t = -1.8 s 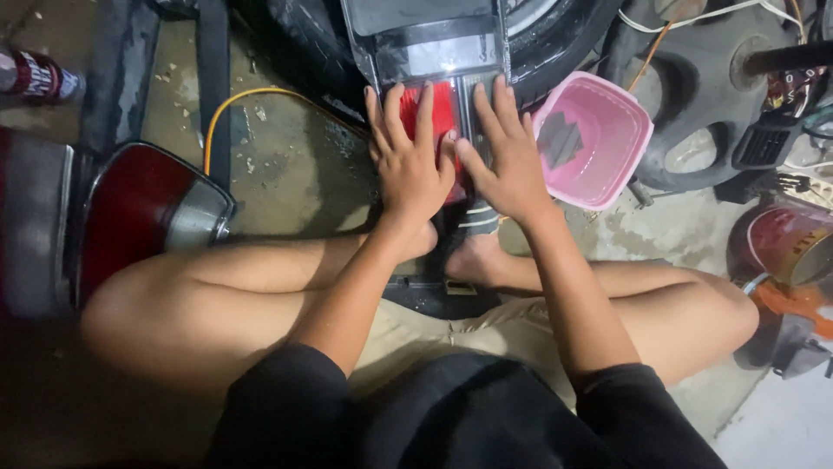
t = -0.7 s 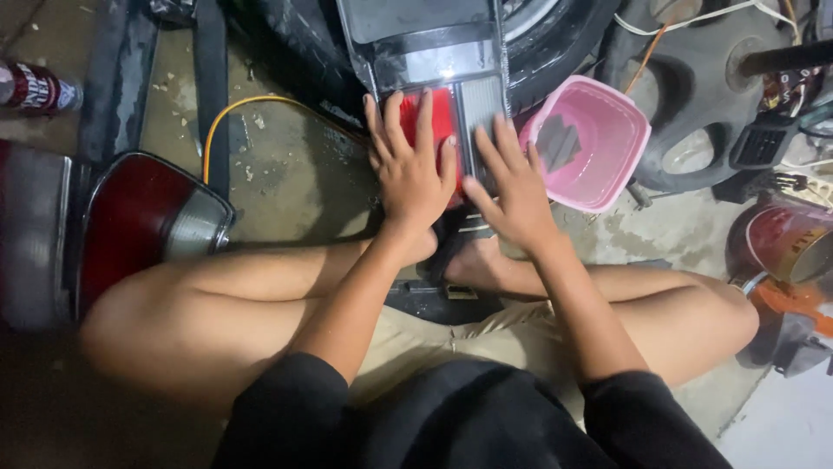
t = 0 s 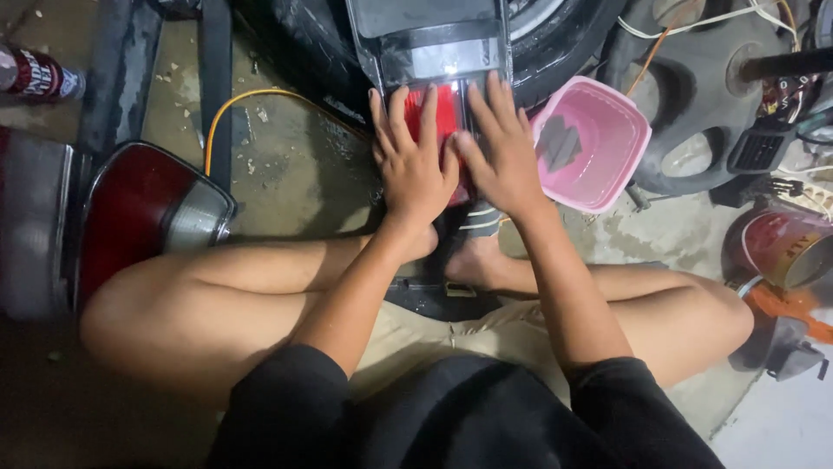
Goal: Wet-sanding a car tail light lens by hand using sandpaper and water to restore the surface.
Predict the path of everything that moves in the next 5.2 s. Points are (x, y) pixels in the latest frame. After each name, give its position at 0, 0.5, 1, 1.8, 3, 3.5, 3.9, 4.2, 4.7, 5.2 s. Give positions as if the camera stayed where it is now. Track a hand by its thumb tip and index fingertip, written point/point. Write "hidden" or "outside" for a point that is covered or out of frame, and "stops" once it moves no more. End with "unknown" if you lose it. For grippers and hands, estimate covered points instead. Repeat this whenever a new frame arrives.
small dark grey sandpaper piece: (496, 150) (494, 155) (499, 196) (499, 142) (495, 141) (493, 155) (493, 147) (494, 128) (502, 166) (500, 182)
right hand: (455, 150)/(469, 97) (471, 190)/(484, 139) (473, 230)/(485, 179) (472, 181)/(483, 132) (469, 179)/(481, 131) (466, 189)/(477, 144) (475, 177)/(475, 135) (468, 165)/(476, 117) (469, 203)/(491, 155) (470, 224)/(489, 170)

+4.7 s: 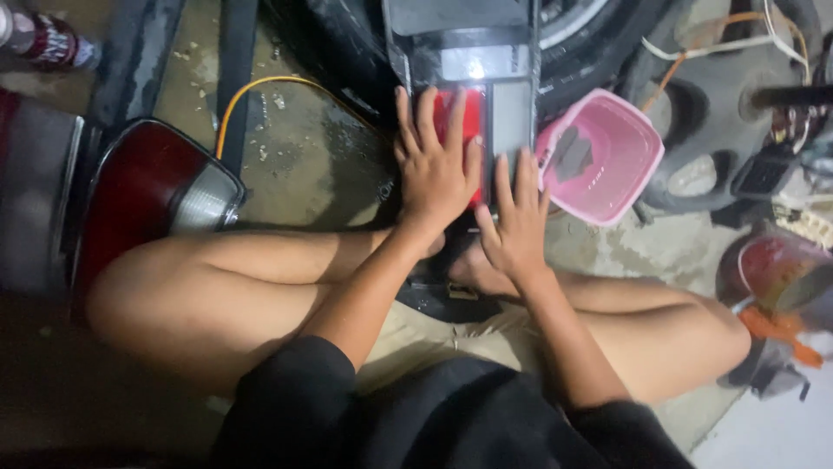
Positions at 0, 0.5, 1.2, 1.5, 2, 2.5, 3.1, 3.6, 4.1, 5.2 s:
small dark grey sandpaper piece: (512, 172) (509, 188) (505, 167) (506, 167) (507, 113) (508, 106) (513, 175) (517, 189) (516, 177) (513, 176)
right hand: (477, 208)/(501, 161) (477, 229)/(499, 175) (465, 205)/(490, 151) (466, 212)/(492, 156) (465, 158)/(493, 107) (466, 144)/(497, 94) (502, 207)/(502, 171) (508, 190)/(528, 181) (501, 180)/(533, 143) (496, 171)/(516, 156)

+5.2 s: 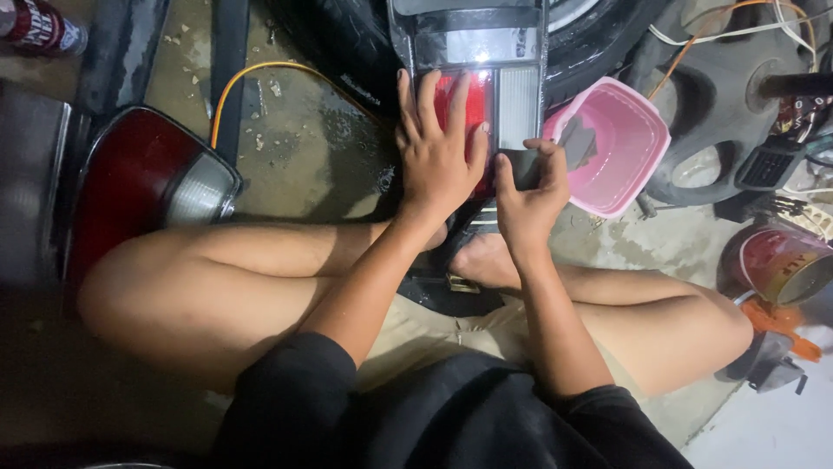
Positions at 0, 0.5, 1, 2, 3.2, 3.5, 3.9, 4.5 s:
small dark grey sandpaper piece: (521, 167) (521, 89) (518, 132) (512, 178) (516, 102) (514, 180) (518, 83) (511, 77)
right hand: (502, 161)/(525, 146) (509, 91)/(528, 73) (504, 129)/(526, 108) (496, 178)/(504, 175) (500, 107)/(504, 111) (500, 175)/(504, 178) (505, 94)/(509, 87) (505, 92)/(512, 75)

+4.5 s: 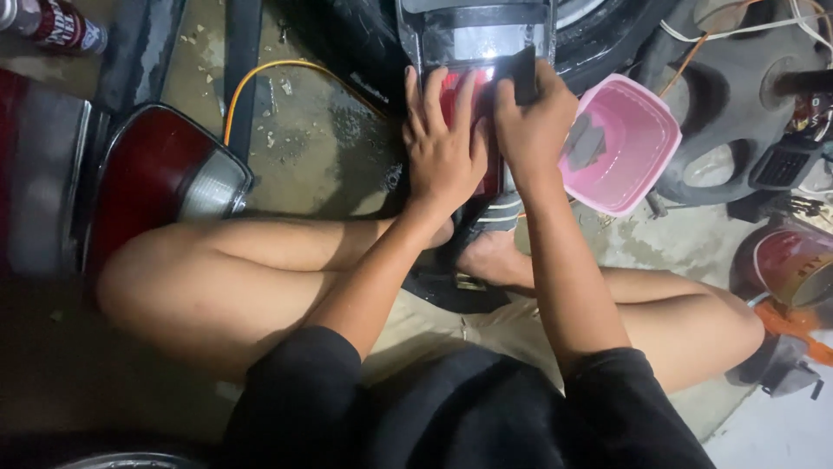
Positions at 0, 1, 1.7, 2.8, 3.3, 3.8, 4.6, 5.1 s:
small dark grey sandpaper piece: (517, 73) (512, 186) (521, 228) (570, 170) (552, 188) (548, 168) (558, 162) (531, 183)
left hand: (481, 125)/(472, 72) (478, 123)/(462, 73) (478, 121)/(465, 73) (516, 127)/(511, 85) (504, 121)/(505, 81) (517, 96)/(523, 49) (517, 89)/(519, 39) (519, 92)/(505, 47)
right hand: (510, 88)/(517, 72) (500, 184)/(502, 179) (513, 231)/(520, 218) (513, 224)/(566, 169) (495, 225)/(558, 178) (494, 200)/(556, 160) (510, 188)/(573, 154) (536, 194)/(540, 170)

